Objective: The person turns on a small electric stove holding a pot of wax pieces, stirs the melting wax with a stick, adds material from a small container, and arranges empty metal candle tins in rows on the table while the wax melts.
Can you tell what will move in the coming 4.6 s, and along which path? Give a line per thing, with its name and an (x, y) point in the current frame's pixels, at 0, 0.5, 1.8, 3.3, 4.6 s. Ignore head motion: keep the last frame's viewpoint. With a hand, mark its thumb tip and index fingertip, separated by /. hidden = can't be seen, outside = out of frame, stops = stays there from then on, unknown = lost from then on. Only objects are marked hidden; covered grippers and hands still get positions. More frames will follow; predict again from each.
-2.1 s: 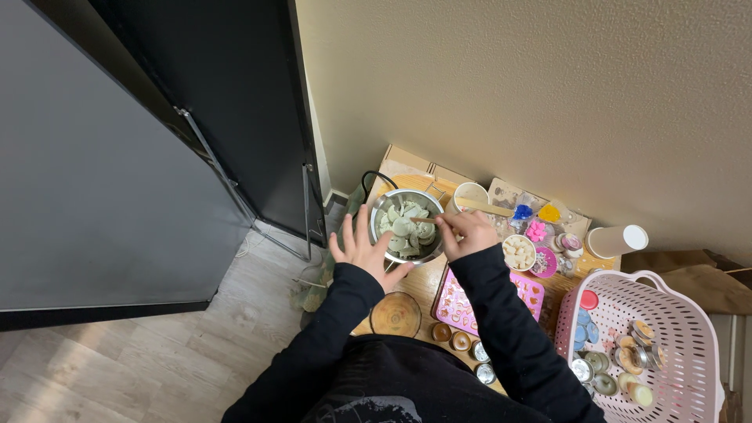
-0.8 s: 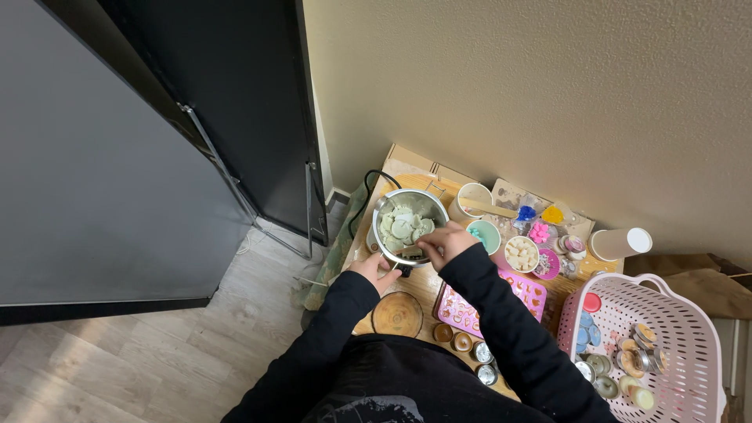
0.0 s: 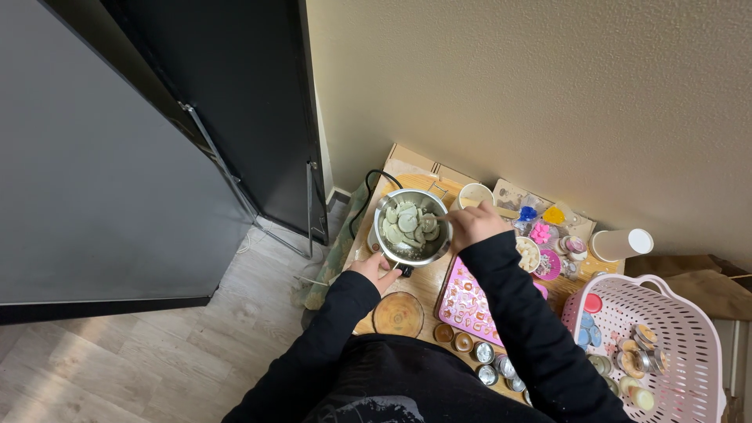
thin wooden stirring stick: (442, 219) (424, 234) (416, 244) (435, 228) (449, 235)
right hand: (452, 221)/(448, 220) (445, 234)/(445, 231) (421, 246)/(421, 243) (446, 234)/(438, 230) (465, 244)/(468, 238)

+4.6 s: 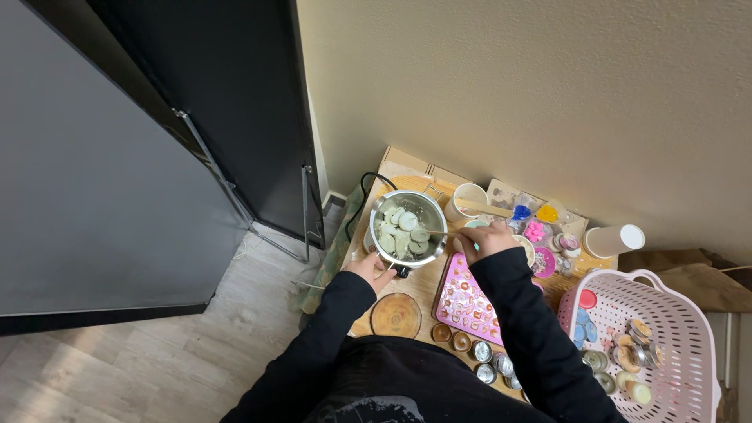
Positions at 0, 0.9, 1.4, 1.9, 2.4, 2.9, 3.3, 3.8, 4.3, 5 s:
thin wooden stirring stick: (443, 234) (480, 214) (476, 216) (498, 235) stops
tin of amber wax: (461, 341) (461, 341) (461, 341) (461, 341) (461, 341) (461, 341) (461, 341) (461, 341) (467, 336) (482, 337)
tin of amber wax: (441, 334) (441, 334) (441, 334) (441, 334) (441, 334) (441, 334) (441, 334) (441, 334) (444, 323) (450, 316)
left hand: (393, 274)/(377, 268) (391, 277)/(370, 258) (397, 278)/(381, 242) (432, 327)/(435, 291) (451, 372)/(464, 335) (458, 375)/(460, 345) (462, 369)/(456, 347) (462, 363)/(458, 344) (461, 355)/(453, 340) (461, 356)/(462, 338)
right hand: (459, 242)/(461, 236) (494, 223)/(497, 223) (482, 223)/(486, 222) (522, 291)/(527, 285) (550, 367)/(553, 361) (472, 382)/(497, 367) (473, 374)/(497, 367) (473, 366)/(497, 359) (470, 362)/(493, 352) (483, 368)/(499, 353)

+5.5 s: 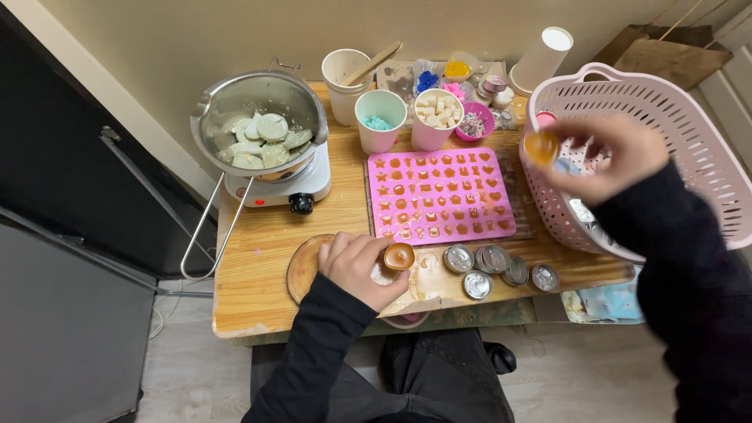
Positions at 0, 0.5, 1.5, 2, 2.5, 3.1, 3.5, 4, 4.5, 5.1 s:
tin of amber wax: (542, 147) (529, 143) (511, 137) stops
tin of amber wax: (398, 256) (403, 263) (405, 261) (438, 258) (453, 275) (503, 108) hidden hidden hidden hidden
left hand: (403, 272)/(391, 247) (407, 267)/(395, 245) (407, 264)/(395, 241) (437, 272)/(423, 239) (451, 296)/(437, 254) (419, 274)/(403, 249) stops
right hand: (537, 170)/(545, 137) (517, 117)/(526, 96) (515, 86)/(527, 64) (467, 277)/(433, 221) (465, 280)/(434, 253) (510, 123)/(506, 105) (513, 112)/(518, 104) (511, 115)/(514, 101) (482, 122)/(493, 100) (486, 129)/(482, 117)

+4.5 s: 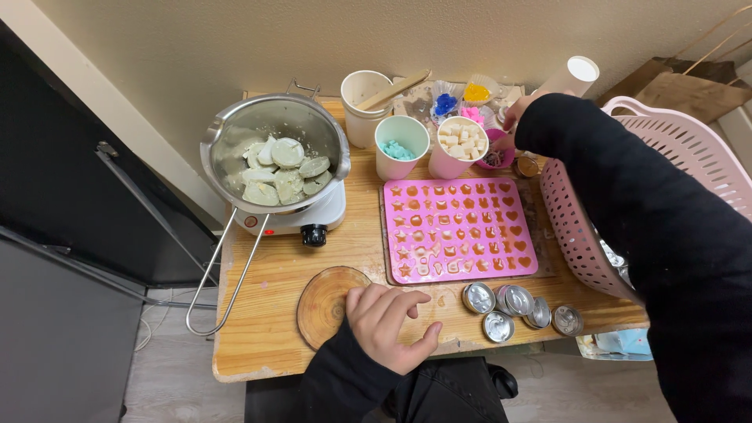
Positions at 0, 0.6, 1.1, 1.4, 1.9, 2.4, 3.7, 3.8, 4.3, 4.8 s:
small magenta bowl: (498, 149) (496, 156) (497, 157) (498, 156) (509, 145) (493, 81) (415, 111) stops
left hand: (435, 324)/(423, 302) (436, 325)/(424, 305) (435, 324)/(424, 306) (433, 327)/(425, 309) (431, 326)/(419, 306) (413, 282)/(402, 261) (387, 256)/(380, 245) (386, 254)/(380, 246) (396, 255)/(387, 245) (395, 252)/(385, 246)
right hand: (498, 155)/(509, 130) (500, 160)/(496, 146) (503, 156)/(499, 149) (506, 157)/(493, 149) (524, 149)/(521, 141) (506, 88)/(509, 74) (463, 72)/(466, 61) (493, 82)/(502, 82) (514, 228)/(526, 220) (516, 222)/(531, 213)

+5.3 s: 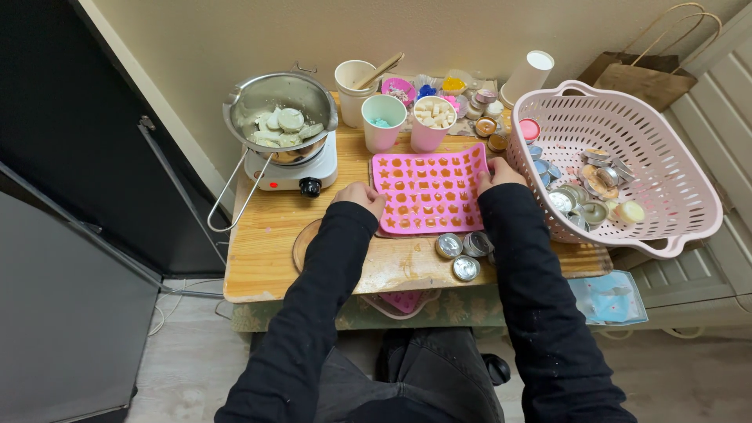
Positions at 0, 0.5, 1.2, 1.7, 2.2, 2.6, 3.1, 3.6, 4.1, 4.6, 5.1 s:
pink silicone mold: (430, 192) (430, 194) (428, 188) (427, 184) (471, 228) (561, 391) (488, 335) (458, 313) (456, 312) (467, 315) (481, 332)
left hand: (384, 198)/(375, 204) (381, 198)/(374, 202) (380, 187)/(378, 186) (378, 180)/(376, 181) (384, 213)/(387, 211) (479, 361)/(480, 361) (442, 322)/(440, 316) (412, 300)/(409, 295) (414, 306)/(407, 299) (442, 346)/(433, 327) (418, 305)/(414, 288)
right hand: (480, 172)/(489, 167) (481, 170)/(488, 167) (483, 163)/(483, 159) (484, 157)/(484, 152) (561, 214)/(564, 196) (647, 395)/(645, 374) (536, 336)/(534, 330) (496, 307)/(498, 300) (497, 299)/(500, 292) (515, 304)/(521, 297) (552, 309)/(562, 305)

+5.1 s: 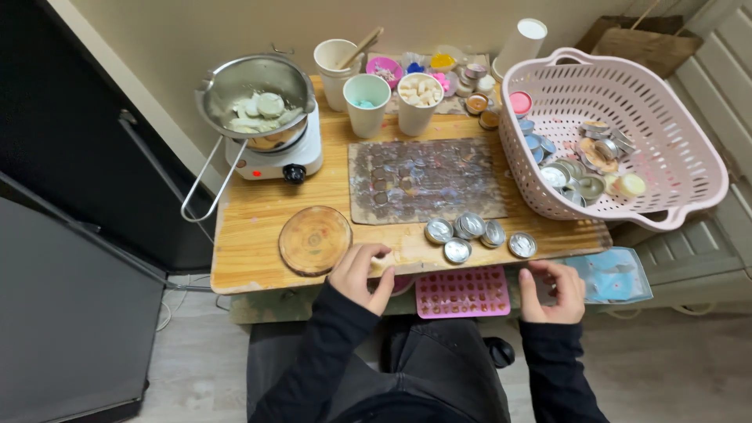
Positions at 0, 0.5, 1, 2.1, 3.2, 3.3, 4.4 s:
stained cardboard mat: (425, 180) (425, 180) (425, 180) (384, 178) (384, 180) (383, 183) (383, 189)
round wooden coaster: (315, 241) (315, 241) (300, 229) (262, 224) stops
empty metal candle tin: (439, 231) (439, 231) (439, 231) (439, 231) (417, 222) (413, 226) (406, 232)
empty metal candle tin: (457, 250) (457, 250) (457, 250) (457, 250) (444, 242) (438, 244) (421, 291)
stacked metal candle tins: (470, 226) (470, 226) (470, 226) (470, 226) (470, 226) (470, 226) (450, 216)
left hand: (389, 268)/(384, 251) (401, 243)/(399, 214) (346, 244)/(326, 203) (342, 247)/(333, 220) (324, 235)/(330, 217) (322, 238)/(328, 219) (409, 254)/(400, 218)
right hand: (525, 270)/(535, 265) (447, 226)/(459, 215) (395, 241)/(394, 231) (355, 255)/(353, 226) (429, 232)/(428, 224) (422, 236)/(421, 228) (445, 230)/(443, 220)

